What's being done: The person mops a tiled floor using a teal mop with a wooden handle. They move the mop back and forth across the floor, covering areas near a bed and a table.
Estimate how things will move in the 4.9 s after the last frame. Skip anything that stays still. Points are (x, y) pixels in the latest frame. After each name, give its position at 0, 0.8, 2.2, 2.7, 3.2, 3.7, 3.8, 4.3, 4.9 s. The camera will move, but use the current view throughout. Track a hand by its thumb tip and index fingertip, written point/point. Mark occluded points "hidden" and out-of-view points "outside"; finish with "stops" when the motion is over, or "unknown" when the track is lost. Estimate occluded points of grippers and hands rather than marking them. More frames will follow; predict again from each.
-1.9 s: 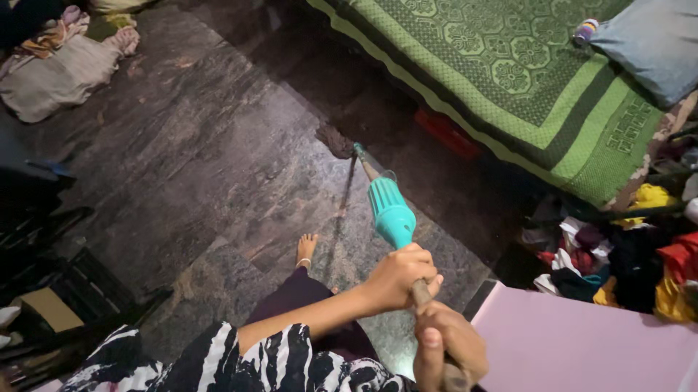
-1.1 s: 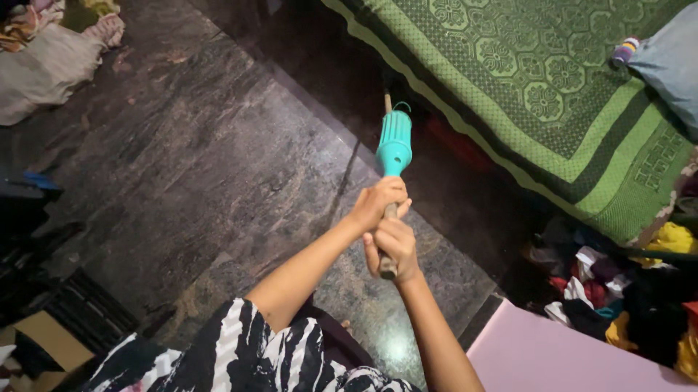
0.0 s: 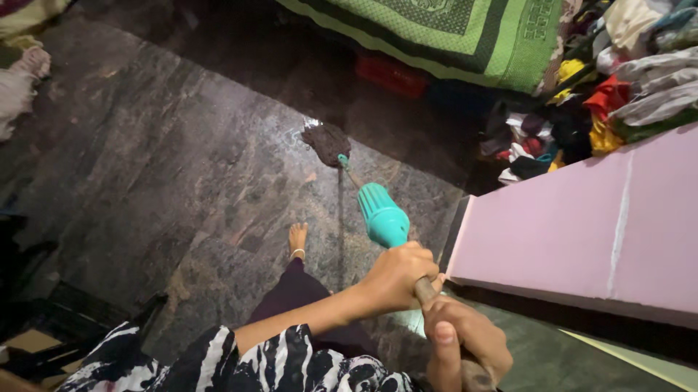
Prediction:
teal mop with wooden handle: (386, 222) (359, 121) (433, 311) (396, 228) (379, 140) (392, 190) (395, 212) (434, 353) (433, 297)
left hand: (443, 283)/(424, 283) (391, 182)/(382, 184) (489, 390)/(465, 383) (436, 290)/(420, 291) (394, 199)/(384, 200) (425, 257)/(414, 253) (438, 283)/(427, 278) outside (471, 370)/(451, 367)
right hand: (443, 317)/(437, 335) (362, 192)/(367, 204) outside (417, 327)/(409, 340) (355, 210)/(360, 222) (404, 270)/(402, 280) (429, 301)/(423, 310) outside outside

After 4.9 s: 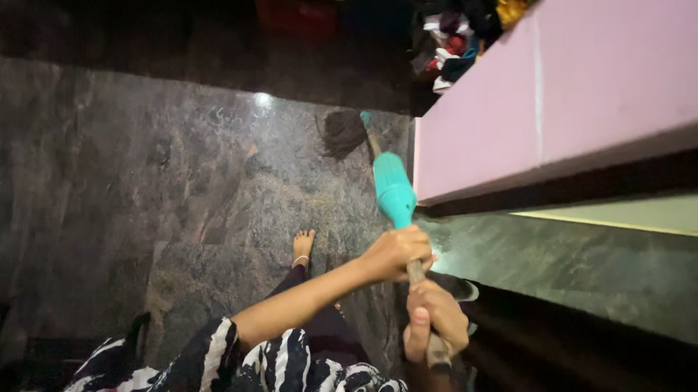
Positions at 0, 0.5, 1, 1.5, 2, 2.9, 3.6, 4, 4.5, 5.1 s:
teal mop with wooden handle: (395, 197) (365, 101) (347, 198) (346, 339) (407, 317) (425, 208) (333, 291) (342, 285) (247, 247) (107, 262)
left hand: (435, 261)/(418, 261) (369, 163)/(363, 157) (369, 270)/(366, 265) outside outside (451, 261)/(439, 260) (408, 330)/(398, 325) (405, 340)/(401, 330) (329, 293)/(326, 286) (234, 225)/(234, 232)
right hand: (418, 303)/(415, 315) (326, 165)/(334, 177) (322, 298)/(327, 309) outside outside (412, 301)/(420, 314) outside outside (333, 363)/(363, 387) (249, 367)/(274, 337)

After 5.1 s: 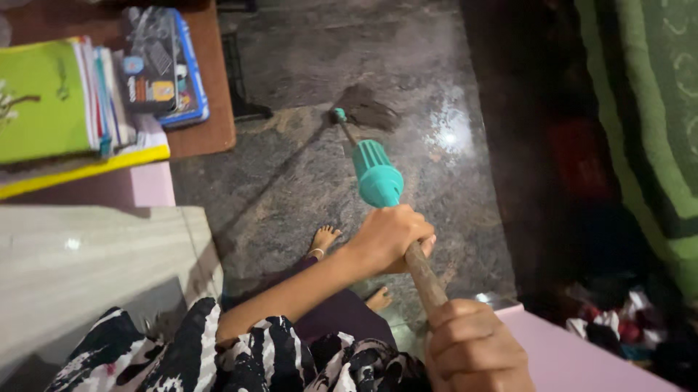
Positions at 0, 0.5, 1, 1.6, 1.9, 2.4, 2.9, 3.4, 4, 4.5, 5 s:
teal mop with wooden handle: (380, 182) (443, 279) (456, 256) (374, 164) (320, 122) (364, 144) (422, 179) (358, 154) (264, 84) (328, 140) (418, 231)
left hand: (430, 246)/(420, 246) (519, 324)/(503, 322) (518, 300)/(514, 298) (444, 188)/(438, 189) (384, 144)/(381, 145) (431, 165)/(429, 167) (496, 203)/(488, 204) (427, 170)/(421, 176) (331, 104)/(321, 114) (405, 132)/(397, 140) (532, 230)/(511, 236)
right hand: (424, 372)/(455, 379) outside outside (520, 254)/(517, 269) (426, 179)/(420, 194) (496, 215)/(487, 227) (611, 277)/(576, 287) (476, 259)/(473, 264) (325, 148)/(335, 158) (424, 192)/(425, 201) (614, 185)/(640, 169)

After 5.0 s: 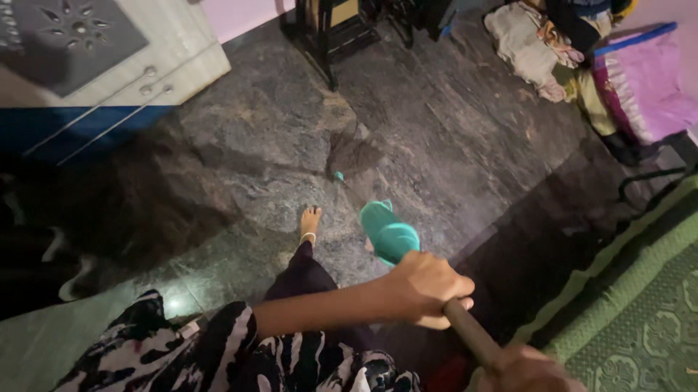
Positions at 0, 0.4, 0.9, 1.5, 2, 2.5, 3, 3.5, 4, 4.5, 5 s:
teal mop with wooden handle: (394, 238) (355, 199) (340, 99) (372, 127) (451, 240) (437, 208) (372, 146) (349, 122) (412, 209) (447, 305) (378, 254)
left hand: (465, 307)/(448, 298) (410, 260)/(409, 252) (377, 156)/(377, 151) (417, 174)/(414, 169) (556, 291)/(549, 284) (527, 252)/(528, 243) (443, 182)/(436, 177) (403, 152)/(400, 150) (491, 237)/(485, 231) (542, 315)/(532, 304) (468, 256)/(461, 250)
right hand: (519, 354)/(541, 361) (438, 326)/(459, 332) (390, 169)/(388, 181) (443, 201)/(445, 214) outside/(685, 299) outside/(673, 290) (512, 196)/(507, 201) (451, 157)/(442, 174) (635, 259)/(609, 280) outside (611, 285)/(582, 289)

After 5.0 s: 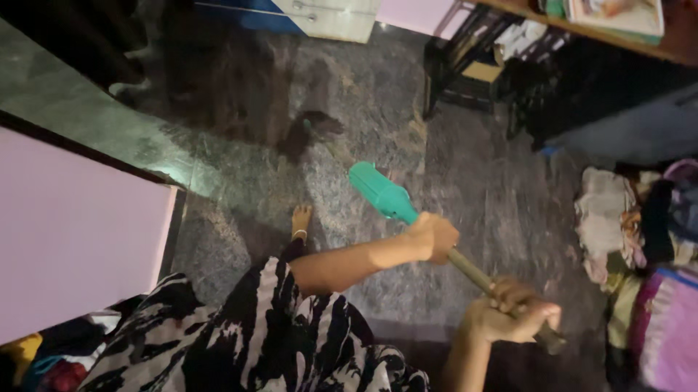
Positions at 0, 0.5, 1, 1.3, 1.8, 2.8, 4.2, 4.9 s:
teal mop with wooden handle: (386, 196) (330, 122) (375, 167) (426, 233) (432, 260) (321, 178) (391, 258) (352, 235)
left hand: (444, 256)/(441, 249) (378, 167)/(374, 164) (437, 211)/(427, 206) (507, 289)/(503, 276) (521, 321)/(513, 305) (377, 195)/(371, 195) (489, 285)/(484, 272) (423, 221)/(412, 222)
right hand: (555, 316)/(526, 314) (430, 178)/(421, 190) (525, 248)/(510, 259) (659, 360)/(626, 355) outside/(641, 387) (454, 223)/(446, 239) (679, 383)/(615, 360) (537, 244)/(521, 257)

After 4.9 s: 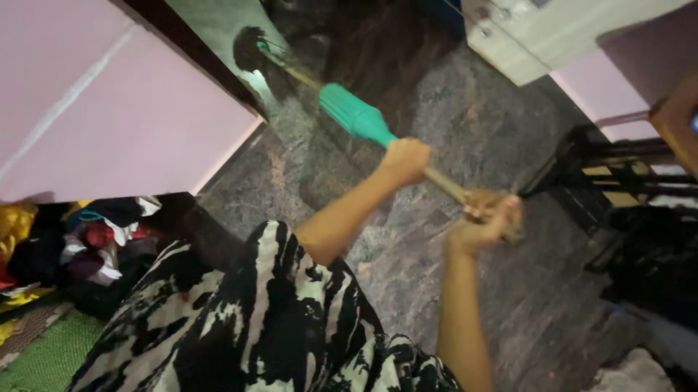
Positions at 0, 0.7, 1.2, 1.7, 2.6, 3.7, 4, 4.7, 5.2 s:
teal mop with wooden handle: (362, 119) (377, 150) (398, 201) (386, 164) (367, 113) (426, 153) (452, 87) (442, 74) (420, 184)
left hand: (426, 171)/(417, 164) (447, 204)/(440, 199) (465, 277)/(466, 271) (440, 235)/(440, 230) (420, 176)/(414, 170) (427, 234)/(426, 229) (437, 165)/(437, 158) (438, 155)/(437, 150) (403, 273)/(407, 272)
right hand: (514, 202)/(492, 213) (562, 253)/(532, 266) outside/(558, 385) (551, 310)/(519, 306) (520, 206)/(496, 219) (493, 300)/(464, 296) (490, 181)/(474, 182) (466, 161)/(457, 164) (448, 364)/(415, 367)

